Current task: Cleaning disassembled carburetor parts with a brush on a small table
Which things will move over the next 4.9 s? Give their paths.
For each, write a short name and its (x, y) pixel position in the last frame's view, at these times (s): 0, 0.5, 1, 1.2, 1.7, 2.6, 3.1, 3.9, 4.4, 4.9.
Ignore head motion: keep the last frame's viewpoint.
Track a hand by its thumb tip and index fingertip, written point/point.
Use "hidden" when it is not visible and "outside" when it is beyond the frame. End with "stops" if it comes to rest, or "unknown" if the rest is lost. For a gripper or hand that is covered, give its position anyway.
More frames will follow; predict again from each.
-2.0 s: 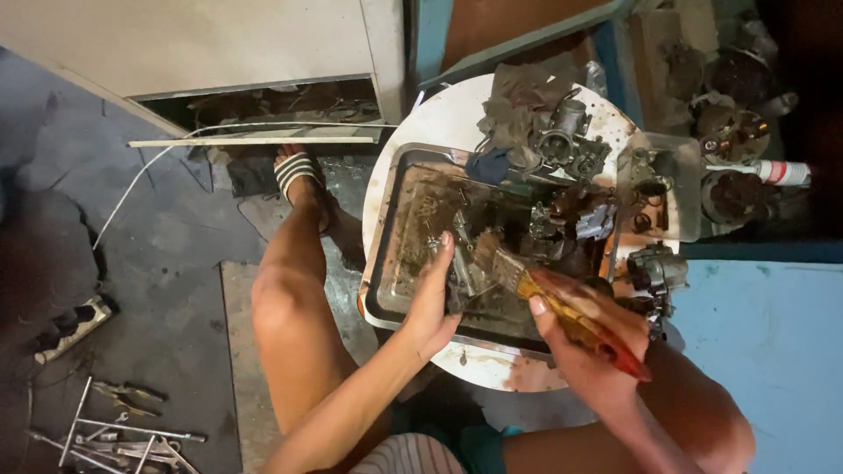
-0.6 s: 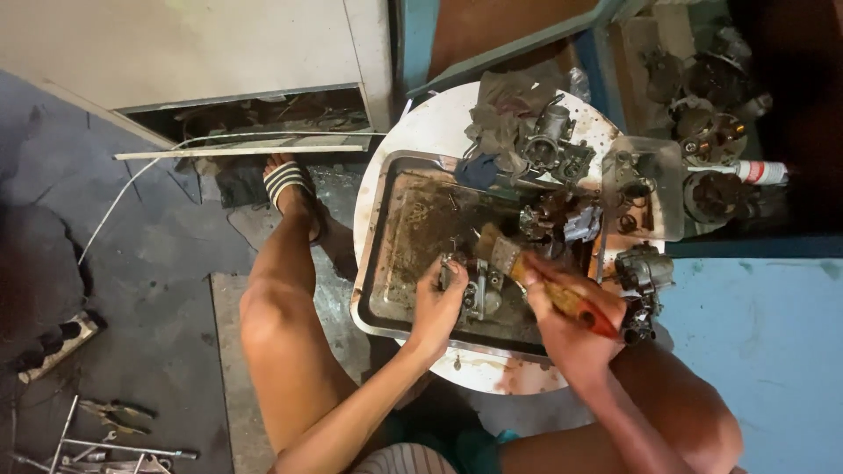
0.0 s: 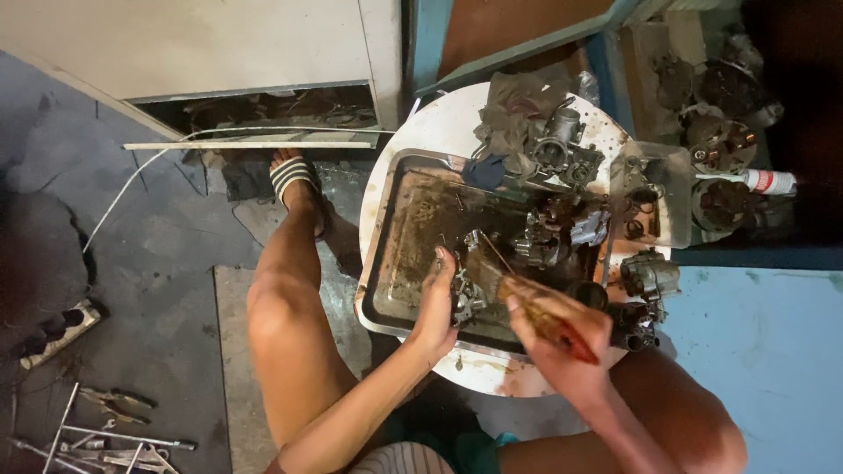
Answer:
paintbrush with red-orange handle: (531, 308) (526, 308) (505, 322) (511, 314) (506, 324) (519, 314) (492, 326) (558, 289) (562, 283) (569, 278)
grey metal carburetor body: (461, 292) (460, 283) (456, 269) (455, 270) (447, 262) (447, 273) (451, 265) (462, 274) stops
left hand: (447, 248)/(440, 253) (433, 245)/(435, 251) (423, 243)/(433, 251) (424, 243)/(454, 245) (408, 242)/(435, 245) (406, 243)/(458, 252) (422, 236)/(462, 240) (441, 253)/(469, 249) (449, 249)/(470, 256) (446, 245)/(469, 253)
right hand: (512, 308)/(516, 302) (511, 313)/(516, 308) (491, 326)/(483, 313) (498, 315)/(500, 309) (494, 324)/(497, 329) (506, 325)/(505, 304) (490, 358)/(479, 325) (544, 287)/(550, 290) (535, 273)/(543, 272) (553, 269)/(562, 275)

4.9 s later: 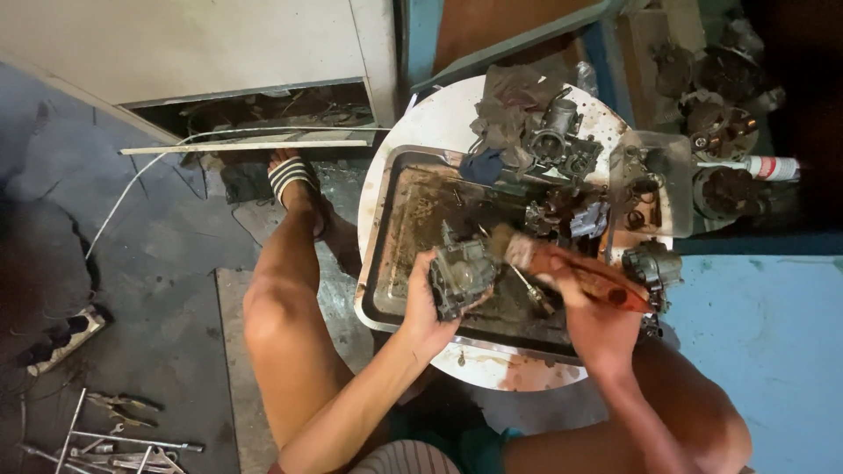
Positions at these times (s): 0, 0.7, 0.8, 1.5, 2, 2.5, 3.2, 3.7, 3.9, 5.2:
paintbrush with red-orange handle: (566, 270) (564, 277) (558, 276) (546, 286) (541, 298) (509, 321) (491, 323) (488, 330) (502, 329) (547, 297)
grey metal carburetor body: (462, 273) (459, 267) (459, 268) (451, 268) (442, 262) (439, 261) (450, 264) (452, 262) (450, 262) (463, 271)
left hand: (442, 240)/(466, 248) (434, 241)/(457, 245) (437, 239)/(458, 245) (430, 239)/(455, 242) (420, 243)/(452, 233) (418, 242)/(440, 239) (418, 236)/(458, 240) (421, 234)/(465, 235) (416, 236)/(459, 240) (447, 239)/(456, 250)
right hand: (550, 261)/(560, 267) (551, 268)/(556, 267) (541, 275)/(548, 275) (527, 284)/(531, 286) (527, 296)/(524, 279) (491, 325)/(486, 312) (497, 357)/(483, 326) (496, 361)/(475, 330) (506, 360)/(485, 326) (531, 304)/(538, 298)

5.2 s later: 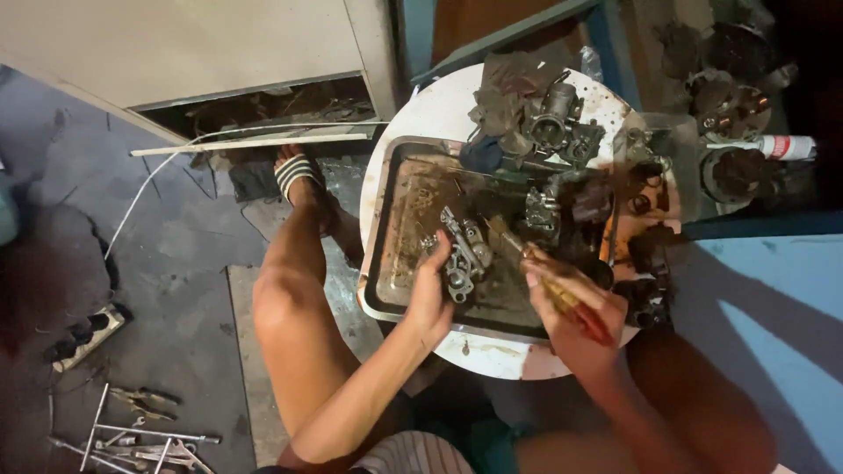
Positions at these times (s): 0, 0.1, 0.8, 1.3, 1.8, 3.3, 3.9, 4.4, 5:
paintbrush with red-orange handle: (548, 280) (542, 289) (546, 264) (552, 267) (544, 270) (568, 267) (586, 259) (573, 260) (597, 253)
grey metal carburetor body: (462, 257) (460, 258) (464, 258) (468, 260) (475, 267) (496, 282) stops
left hand: (444, 224)/(456, 236) (447, 233)/(451, 246) (482, 282)/(459, 255) (483, 283)/(463, 250) (500, 291)/(478, 255) (506, 308)/(502, 280) (504, 307)/(510, 277) (489, 305)/(503, 293) (504, 313)/(502, 290)
right hand: (533, 288)/(539, 282) (525, 292)/(537, 288) (523, 259)/(537, 260) (508, 248)/(540, 264) (518, 263)/(535, 267) (564, 269)/(555, 262) (567, 264)/(572, 261) (555, 240)/(567, 246) (594, 241)/(612, 243)

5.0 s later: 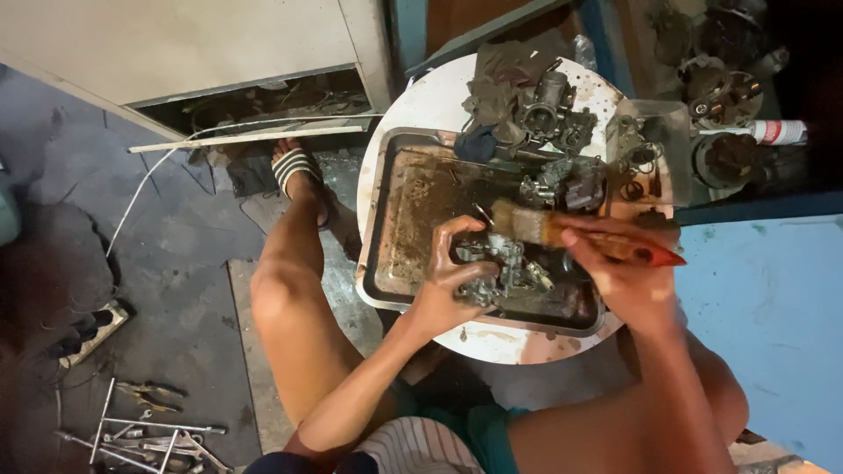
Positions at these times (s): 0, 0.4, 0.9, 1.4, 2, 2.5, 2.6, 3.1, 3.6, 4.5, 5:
paintbrush with red-orange handle: (586, 237) (591, 235) (591, 238) (551, 254) (541, 259) (490, 301) (490, 294) (506, 295) (503, 297) (501, 297) (507, 293)
grey metal carburetor body: (486, 266) (479, 261) (460, 241) (461, 244) (455, 237) (443, 231) (440, 230) (444, 234) stops
left hand: (497, 298)/(495, 275) (495, 294)/(482, 235) (486, 266)/(460, 234) (464, 249)/(456, 228) (450, 228)/(460, 222) (421, 202)/(450, 199) (421, 198)/(452, 199) (419, 208)/(448, 211) (413, 207)/(445, 214) stops
right hand: (583, 225)/(600, 227) (575, 235)/(582, 229) (567, 234)/(578, 241) (524, 249)/(530, 252) (529, 255)/(526, 252) (485, 318)/(470, 291) (488, 302)/(469, 290) (500, 300)/(482, 285) (502, 309)/(481, 292) (508, 308)/(484, 290) (506, 301)/(487, 285)

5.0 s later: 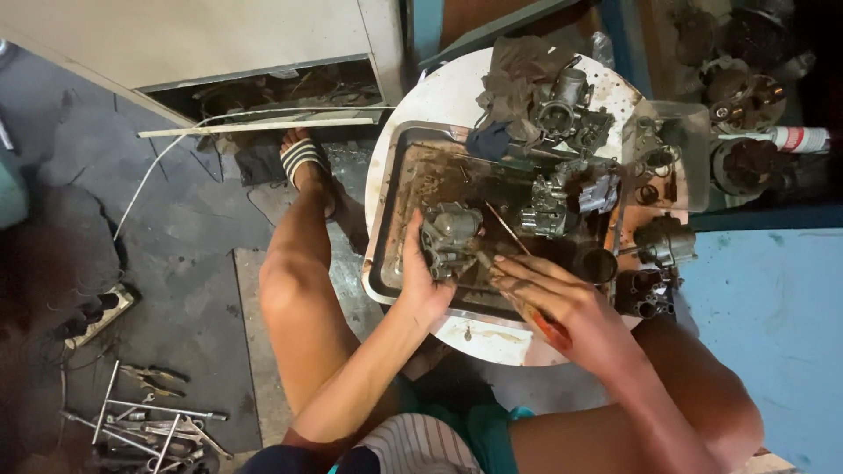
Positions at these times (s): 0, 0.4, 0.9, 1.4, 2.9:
paintbrush with red-orange handle: (518, 296) (522, 288) (538, 248) (528, 245) (613, 269)
grey metal carburetor body: (449, 237) (450, 236) (472, 240) (477, 244) (466, 241)
left hand: (420, 207)/(455, 212) (419, 208)/(454, 206) (440, 207)/(466, 213) (431, 220)/(458, 219) (436, 228)/(442, 241)
right hand: (517, 304)/(498, 288) (514, 295)/(501, 285) (504, 281)/(506, 234) (476, 294)/(499, 232) (609, 248)/(583, 242)

